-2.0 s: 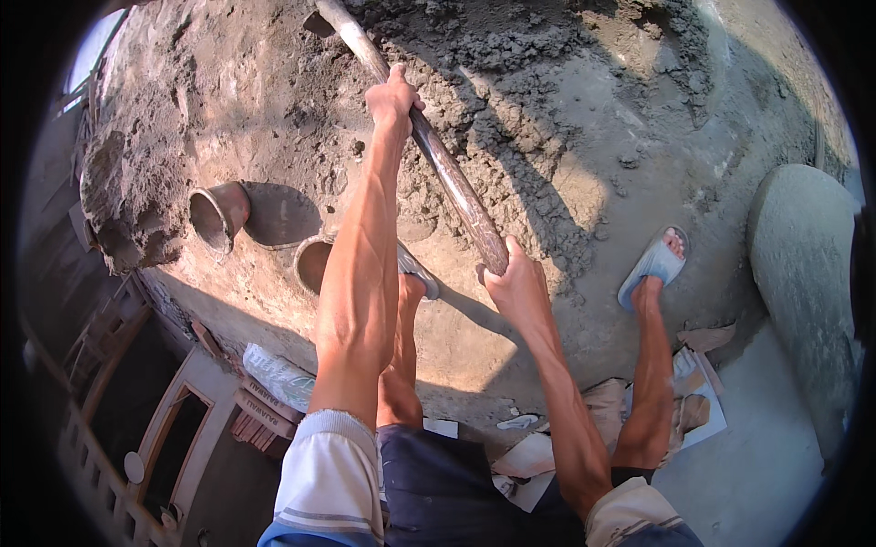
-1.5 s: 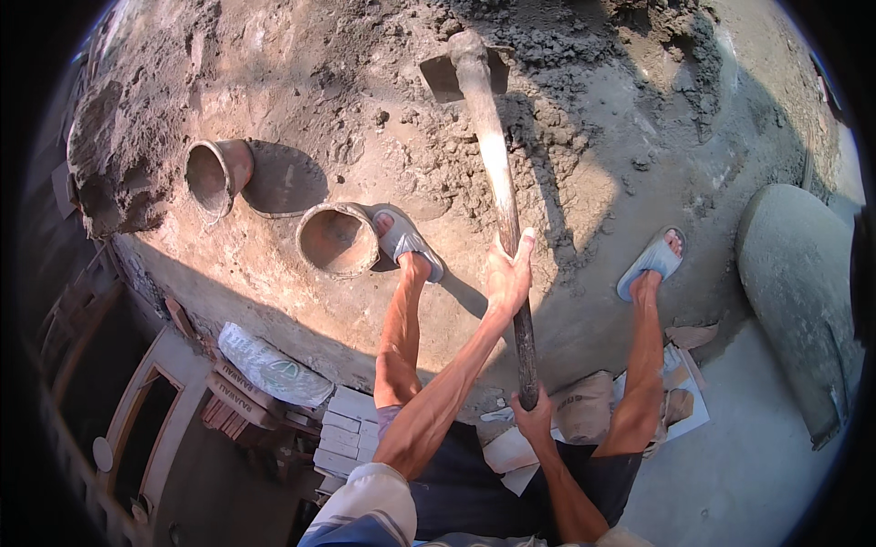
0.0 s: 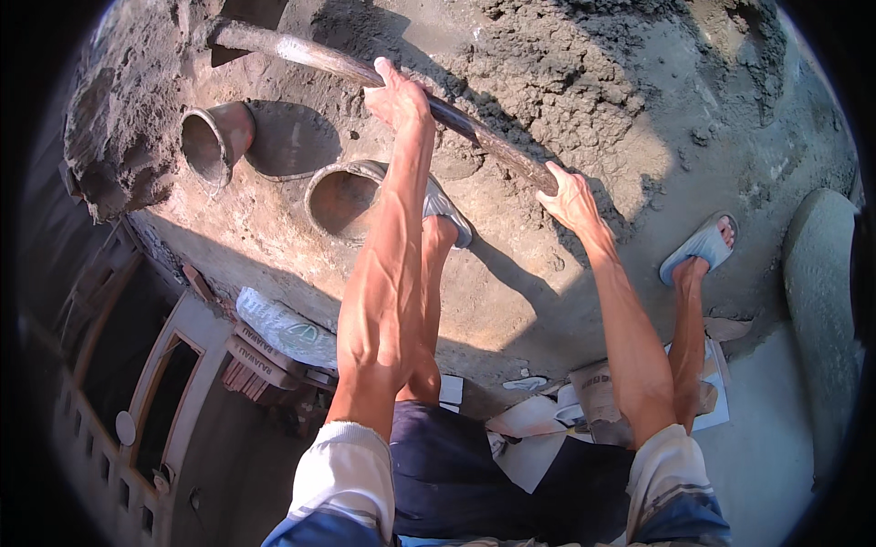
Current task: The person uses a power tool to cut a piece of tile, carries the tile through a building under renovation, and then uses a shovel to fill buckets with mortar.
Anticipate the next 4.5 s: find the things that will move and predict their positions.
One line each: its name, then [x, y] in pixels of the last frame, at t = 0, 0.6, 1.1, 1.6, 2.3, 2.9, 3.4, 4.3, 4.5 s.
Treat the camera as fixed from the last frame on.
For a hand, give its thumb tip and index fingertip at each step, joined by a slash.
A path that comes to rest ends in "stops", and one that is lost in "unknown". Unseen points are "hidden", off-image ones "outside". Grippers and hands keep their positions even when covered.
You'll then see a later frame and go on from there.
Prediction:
long wooden-handled hoe: [372, 77] [460, 124] [460, 173] [385, 158] [501, 205] [411, 182] [590, 240] [551, 200] [554, 223]
left hand: [383, 64]/[400, 82] [478, 103]/[489, 125] [487, 152]/[493, 167] [384, 129]/[388, 138] [525, 196]/[530, 208] [405, 153]/[407, 157] [631, 245]/[631, 261] [574, 201]/[570, 210] [607, 247]/[596, 263]
right hand: [540, 200]/[550, 169] [613, 283]/[623, 265] [635, 284]/[641, 266] [543, 276]/[554, 249] [650, 315]/[659, 306] [577, 310]/[596, 293] [676, 398]/[688, 394] [586, 407]/[601, 402] [568, 426]/[581, 417]

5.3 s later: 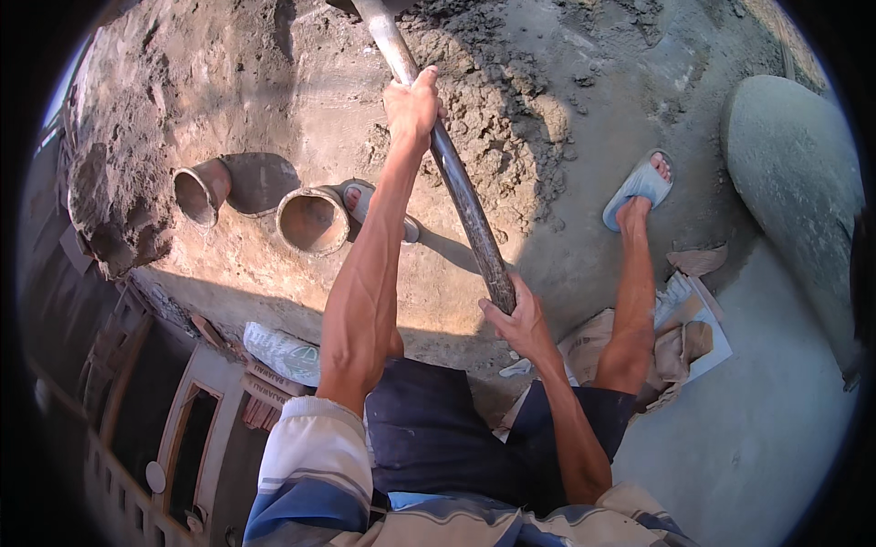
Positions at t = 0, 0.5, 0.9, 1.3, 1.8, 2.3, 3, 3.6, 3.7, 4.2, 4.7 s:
long wooden-handled hoe: [424, 109] [418, 249] [271, 341] [333, 301] [302, 232] [379, 307] [330, 325] [349, 278] [351, 283] [360, 177] [358, 284]
left hand: [442, 81]/[440, 95] [453, 187]/[458, 190] [295, 286]/[304, 283] [332, 289]/[337, 297] [306, 214]/[312, 224] [419, 239]/[425, 238] [331, 315]/[339, 320] [357, 272]/[363, 273] [355, 265]/[362, 268] [362, 153]/[368, 160] [380, 218]/[387, 218]
right hand: [485, 313]/[497, 295] [366, 474]/[397, 436] [290, 538]/[319, 495] [483, 358]/[483, 337] [461, 342]/[471, 324] [317, 484]/[357, 449] [487, 376]/[490, 353] [483, 336]/[487, 317] [483, 332]/[487, 312] [451, 309]/[468, 296] [331, 468]/[367, 430]

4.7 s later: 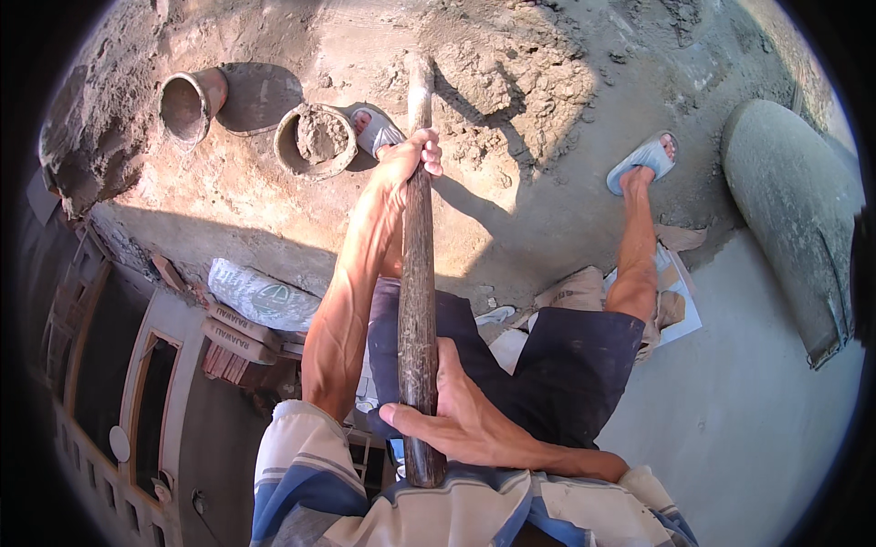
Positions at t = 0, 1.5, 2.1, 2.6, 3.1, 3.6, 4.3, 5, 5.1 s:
long wooden-handled hoe: [419, 191] [361, 190] [502, 53] [454, 61] [434, 69] [558, 99] [414, 164] [383, 88] [459, 99]
mortar-stained reddish bucket with wire handle: [192, 104] [192, 104] [206, 100] [276, 62] [345, 24] stops
left hand: [428, 133]/[435, 135] [369, 178]/[380, 181] [208, 112]/[213, 101] [288, 78]/[289, 87] [445, 41]/[455, 60] [574, 87]/[565, 105] [413, 117]/[417, 131] [427, 76]/[426, 102] [485, 91]/[477, 109]
right hand: [392, 409]/[422, 360] [528, 253]/[532, 237] [530, 212]/[540, 211] [472, 202]/[489, 200] [476, 232]/[486, 229] [548, 263]/[548, 264] [458, 484]/[444, 431] [491, 264]/[502, 250] [509, 291]/[523, 283]

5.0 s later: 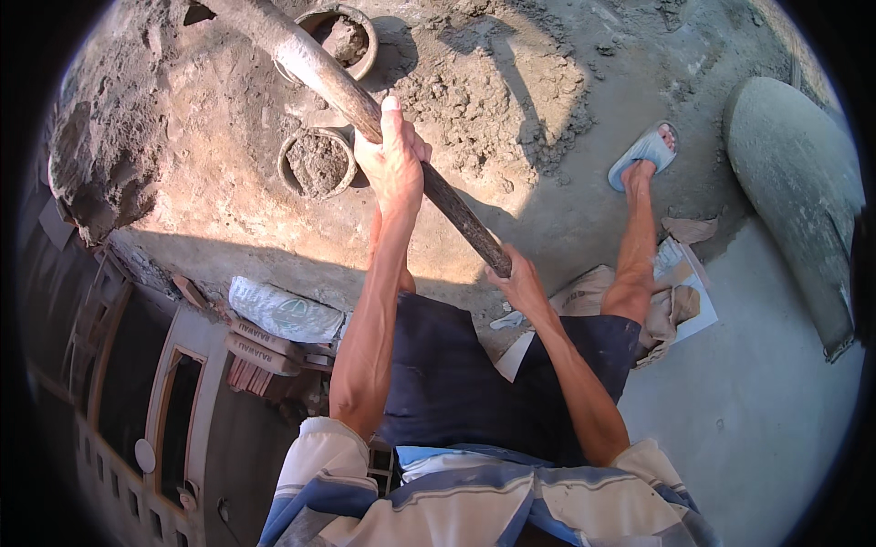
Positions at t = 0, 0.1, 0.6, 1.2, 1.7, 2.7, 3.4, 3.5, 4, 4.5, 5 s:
long wooden-handled hoe: [363, 112] [438, 114] [438, 220] [355, 167] [409, 77] [422, 249] [345, 175] [335, 182] [379, 134] [479, 112] [410, 83]
left hand: [394, 100]/[399, 124] [462, 103]/[457, 121] [460, 167]/[460, 174] [375, 170]/[383, 181] [415, 38]/[415, 59] [445, 196]/[450, 199] [367, 185]/[373, 195] [362, 194]/[367, 201] [386, 130]/[392, 137] [493, 126]/[504, 136] [320, 218]/[325, 210]
right hand: [489, 272]/[500, 257] [508, 298]/[523, 289] [384, 425]/[400, 383] [481, 287]/[488, 268] [483, 237]/[493, 213] [365, 425]/[385, 384] [491, 276]/[499, 260] [491, 278]/[499, 262] [482, 257]/[494, 242] [538, 303]/[557, 288] [526, 141]/[554, 130]

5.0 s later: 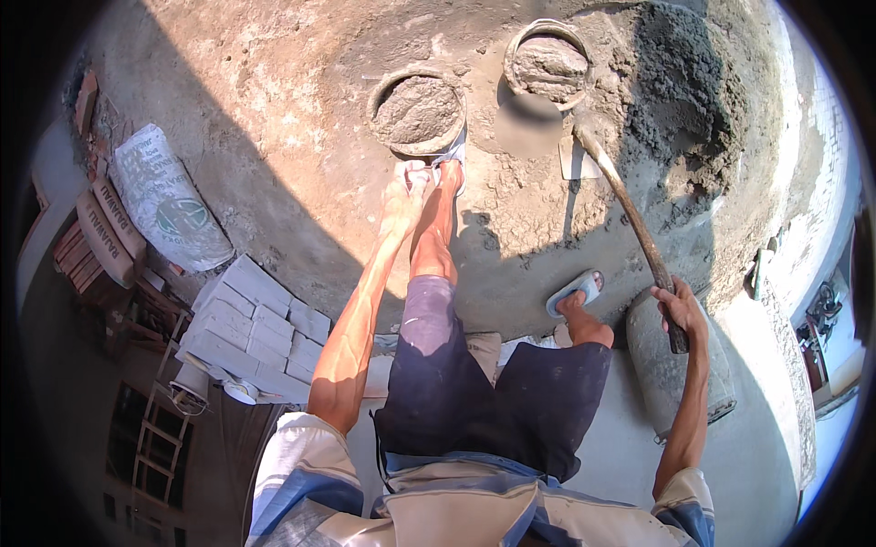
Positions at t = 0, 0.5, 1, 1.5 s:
mortar-stained bucket with wire handle: [416, 114] [419, 121] [421, 109] [363, 144]
mortar-stained reddish bucket with wire handle: [549, 66] [549, 66] [553, 66] [593, 91]
left hand: [427, 175]/[425, 168] [473, 172]/[458, 151] [462, 153]/[452, 158] [378, 185]/[379, 202]
right hand: [654, 291]/[659, 293] [615, 148]/[627, 127] [568, 71]/[595, 76] [619, 124]/[630, 129]

